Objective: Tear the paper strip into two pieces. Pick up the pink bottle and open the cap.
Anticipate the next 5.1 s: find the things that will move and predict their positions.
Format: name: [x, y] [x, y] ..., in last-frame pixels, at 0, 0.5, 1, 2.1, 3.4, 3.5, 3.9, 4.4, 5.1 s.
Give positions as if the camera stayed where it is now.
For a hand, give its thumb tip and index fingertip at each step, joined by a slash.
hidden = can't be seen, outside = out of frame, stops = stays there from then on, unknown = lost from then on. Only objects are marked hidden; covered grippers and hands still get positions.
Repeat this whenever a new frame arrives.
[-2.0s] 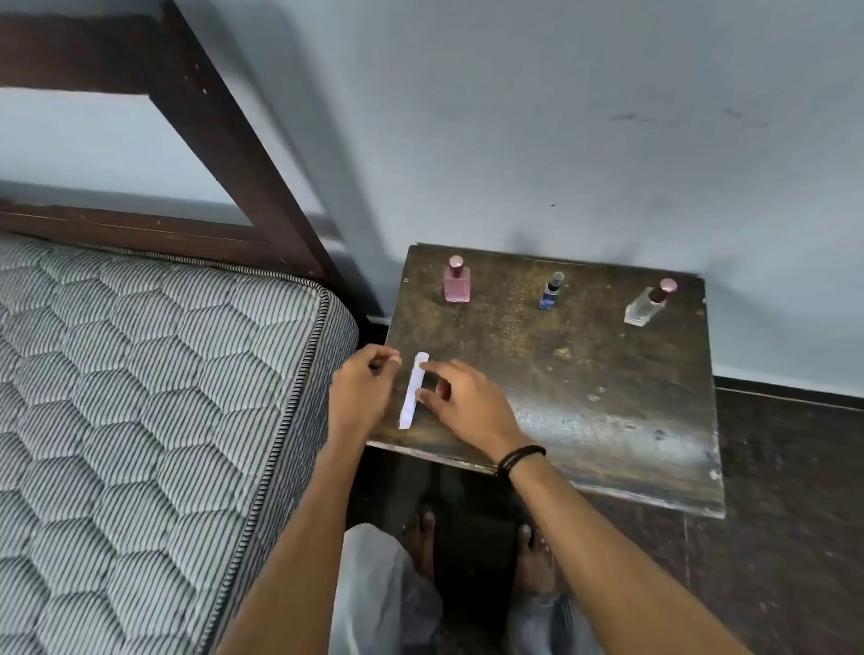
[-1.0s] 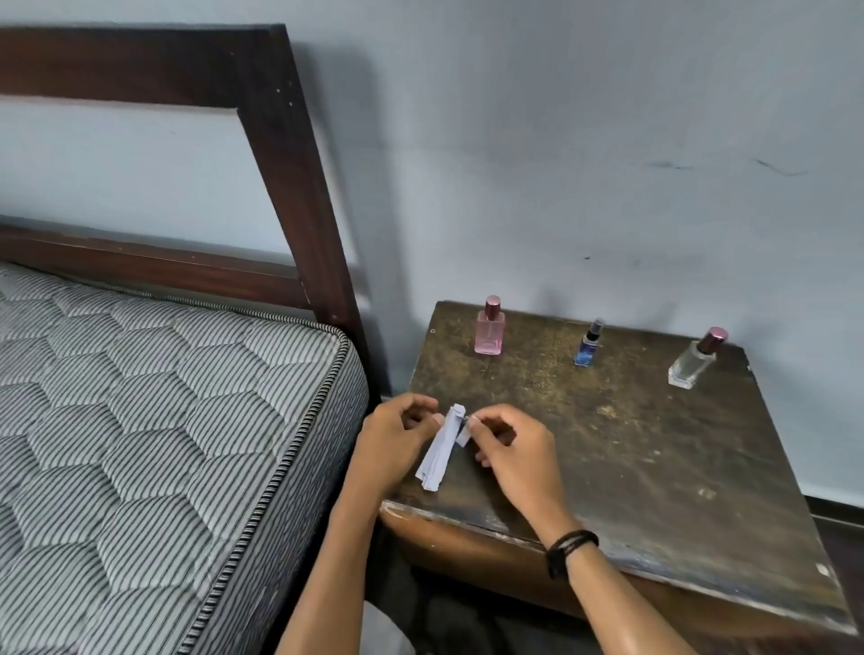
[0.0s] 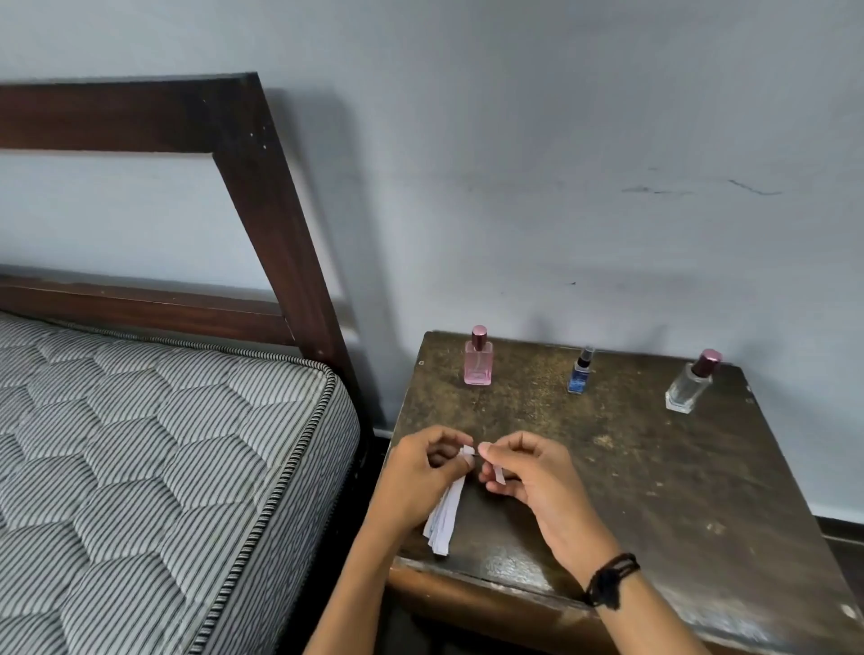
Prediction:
bundle of white paper strips: [450, 502] [477, 501] [480, 502] [471, 450] [475, 454] [475, 453] [475, 450] [460, 451] [453, 469]
single white paper strip: [497, 471] [493, 479] [509, 480] [509, 455] [513, 455] [513, 454] [513, 452] [532, 445] [529, 438]
left hand: [474, 461]/[477, 444] [465, 461]/[476, 442] [472, 470]/[478, 440] [473, 451]/[476, 461] [474, 452]/[475, 464] [475, 452]/[475, 463] [475, 450]/[477, 461] [462, 441]/[463, 459] [461, 442]/[462, 416]
right hand: [480, 454]/[485, 459] [478, 461]/[473, 461] [482, 462]/[478, 459] [485, 453]/[479, 453] [492, 453]/[486, 457] [492, 452]/[486, 456] [494, 454]/[486, 454] [520, 449]/[512, 442] [513, 437]/[506, 430]

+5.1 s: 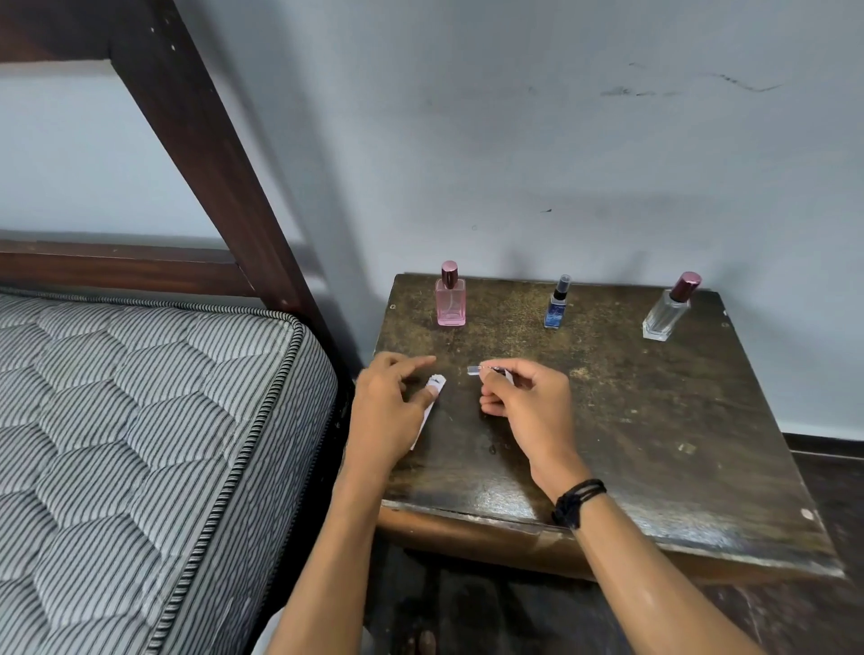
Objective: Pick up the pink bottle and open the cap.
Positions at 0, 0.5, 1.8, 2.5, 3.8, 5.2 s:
bundle of white paper strips: [425, 409] hidden [411, 432] stops
single white paper strip: [504, 374] [492, 385] [443, 385] [459, 416] [529, 466] [552, 478]
pink perfume bottle: [451, 304] [451, 304] [451, 304] [449, 305] [539, 352] [546, 353]
metallic pink bottle cap: [450, 273] [450, 273] [450, 273] [451, 272] [560, 312] [569, 310]
left hand: [434, 383]/[435, 357] [456, 363]/[467, 377] [433, 370]/[434, 357] [466, 396]/[461, 389] [533, 447]/[526, 436] [500, 398]/[500, 426]
right hand: [488, 375]/[480, 368] [471, 380]/[462, 360] [472, 323]/[482, 307] [450, 301]/[449, 284] [543, 349]/[547, 321] [551, 345]/[555, 319]

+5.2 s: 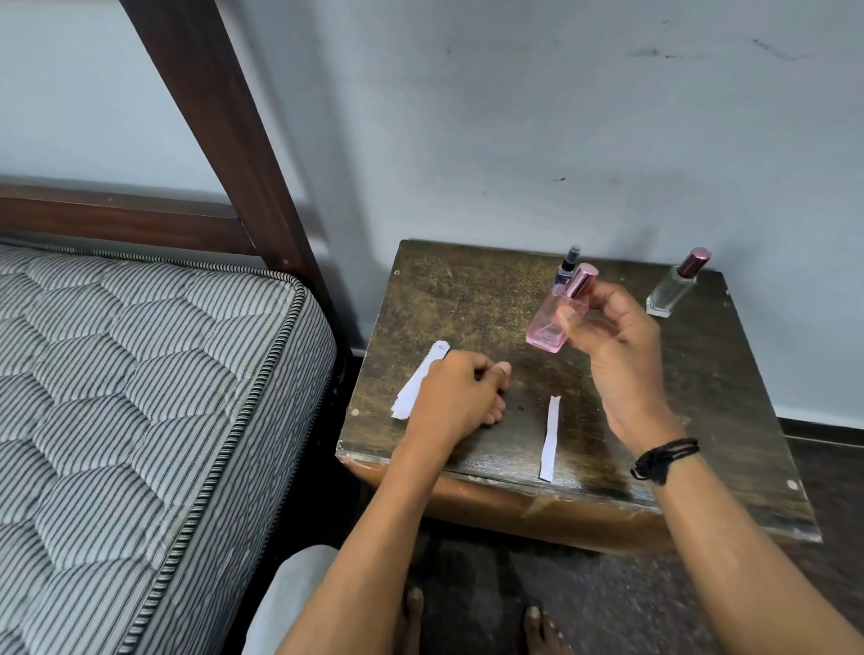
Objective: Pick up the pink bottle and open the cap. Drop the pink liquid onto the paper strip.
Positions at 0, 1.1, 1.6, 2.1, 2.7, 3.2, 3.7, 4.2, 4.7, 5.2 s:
pink perfume bottle: [553, 321] [578, 370] [596, 416] [578, 411] [616, 392] [635, 386] [606, 373] [605, 374] [607, 373] [617, 385]
metallic pink bottle cap: [581, 280] [572, 316] [571, 364] [536, 336] [526, 377] [519, 404] [517, 403] [513, 394] stops
left hand: [504, 365]/[503, 393] [493, 357]/[503, 358] [552, 355]/[558, 331] [533, 336]/[540, 328] [513, 366]/[514, 384] [550, 420]/[559, 398] [546, 410]/[541, 401] stops
right hand: [559, 314]/[565, 289] [566, 349]/[566, 325] [579, 389]/[563, 372] [555, 400]/[540, 383] [617, 352]/[589, 317] [634, 343]/[595, 321] [564, 372]/[581, 334] [556, 376]/[583, 339] [559, 376]/[586, 340] [615, 337]/[591, 306]

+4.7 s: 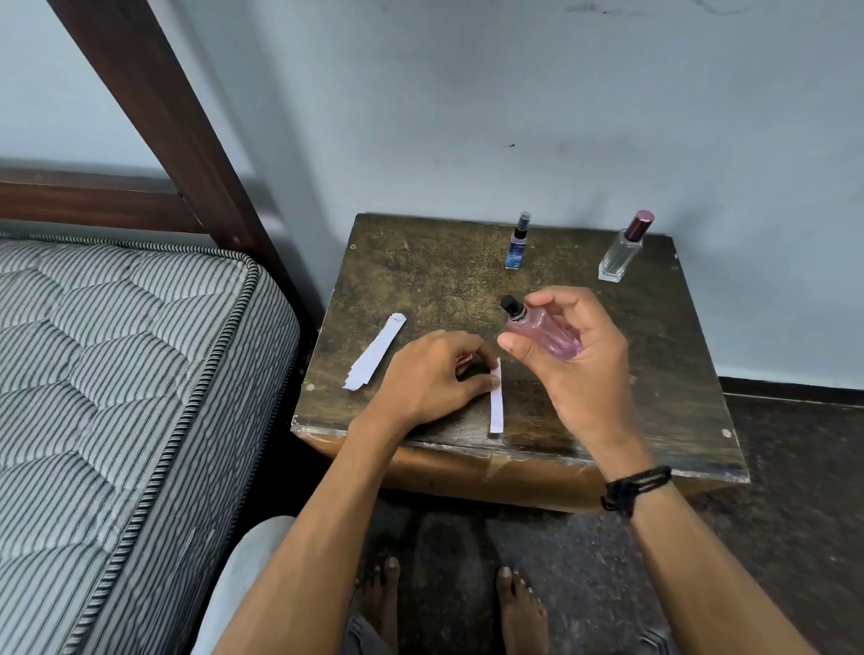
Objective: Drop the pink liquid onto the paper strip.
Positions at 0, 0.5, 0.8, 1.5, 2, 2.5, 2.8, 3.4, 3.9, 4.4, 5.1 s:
pink perfume bottle: [547, 334] [555, 344] [566, 348] [559, 360] [526, 385] [525, 388] [525, 390] [524, 391] [522, 387] [523, 390] [540, 372]
left hand: [498, 377]/[492, 366] [500, 377]/[492, 367] [495, 371]/[493, 363] [489, 364]/[491, 361] [472, 360]/[490, 358] [471, 360]/[493, 357] [469, 358]/[491, 359] [476, 362]/[493, 358] stops
right hand: [504, 339]/[529, 302] [554, 298]/[532, 268] [563, 303]/[529, 278] [533, 373]/[528, 321] [510, 406]/[491, 365] [506, 407]/[492, 365] [506, 412]/[493, 371] [505, 412]/[492, 374] [506, 408]/[493, 368] [506, 409]/[495, 372] [522, 392]/[509, 349]

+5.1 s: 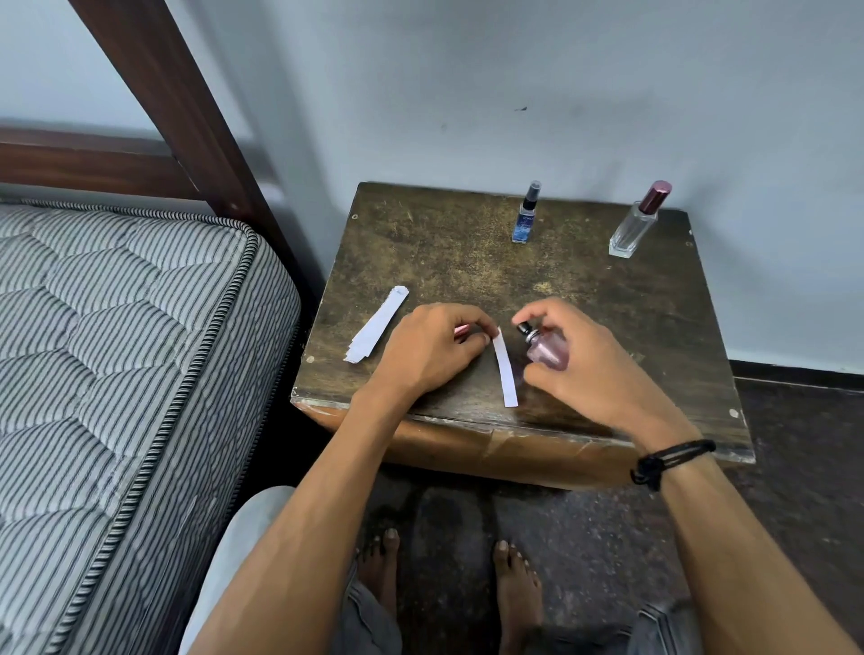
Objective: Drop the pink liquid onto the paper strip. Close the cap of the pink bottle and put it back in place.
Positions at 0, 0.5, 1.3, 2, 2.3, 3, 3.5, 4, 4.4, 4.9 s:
pink perfume bottle: [545, 347] [562, 328] [560, 329] [553, 329] [540, 323] [534, 325] [532, 325] [532, 325] [529, 325] [525, 316]
metallic pink bottle cap: [462, 330] [461, 326] [465, 329] [485, 283] [490, 277] [502, 295] [503, 299] [501, 300] [499, 301] [506, 272]
left hand: [482, 337]/[497, 334] [491, 335]/[496, 318] [497, 340]/[500, 321] [479, 287]/[486, 250] [481, 279]/[490, 250] [500, 300]/[507, 269] [503, 304]/[510, 275] [505, 306]/[511, 278] [502, 305]/[509, 275] [490, 311]/[494, 276]
right hand: [526, 368]/[514, 323] [531, 324]/[559, 263] [529, 351]/[543, 277] [520, 351]/[537, 301] [505, 342]/[529, 296] [499, 347]/[506, 297] [503, 346]/[506, 293] [501, 345]/[508, 292] [496, 342]/[498, 291] [503, 323]/[522, 284]

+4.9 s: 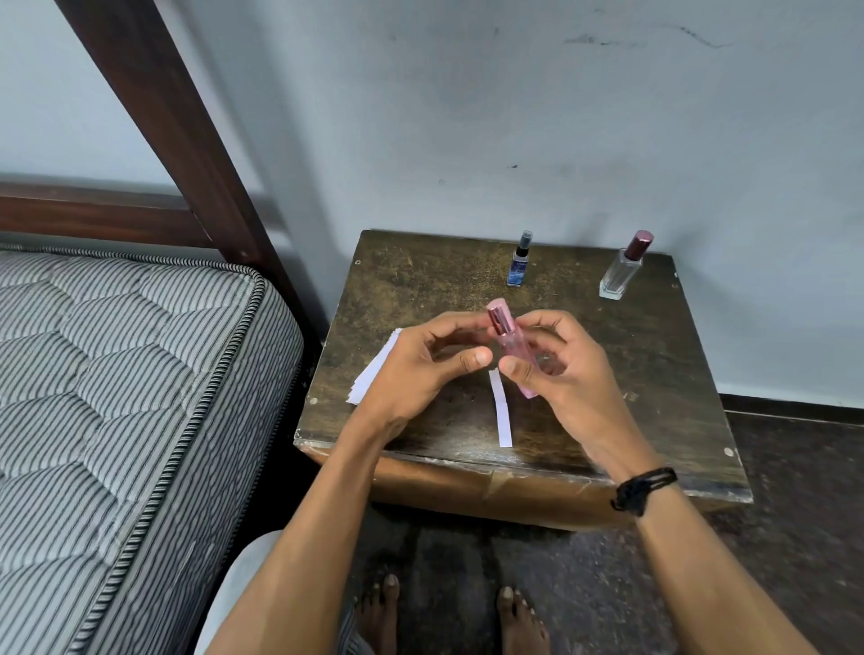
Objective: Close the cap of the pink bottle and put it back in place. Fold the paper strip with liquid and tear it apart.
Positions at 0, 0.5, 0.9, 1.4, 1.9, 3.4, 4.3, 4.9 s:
single white paper strip: [501, 408] [501, 408] [501, 408] [497, 410] [486, 386] [418, 300] [410, 302] [408, 304]
pink perfume bottle: [520, 359] [481, 342] [443, 319] [443, 317] [432, 305] [421, 245] [421, 256] [421, 259]
metallic pink bottle cap: [501, 317] [480, 309] [431, 283] [430, 281] [417, 268] [415, 209] [419, 223] [422, 228]
left hand: [487, 354]/[490, 320] [476, 340]/[472, 316] [438, 314]/[428, 293] [438, 312]/[428, 290] [423, 300]/[414, 278] [413, 240]/[410, 224] [417, 251]/[412, 233] [417, 256]/[414, 236]
right hand: [499, 366]/[516, 328] [503, 357]/[510, 325] [499, 379]/[492, 354] [498, 371]/[495, 372] [499, 347]/[492, 347] [430, 291]/[429, 289] [421, 295]/[425, 289] [420, 295]/[426, 292]

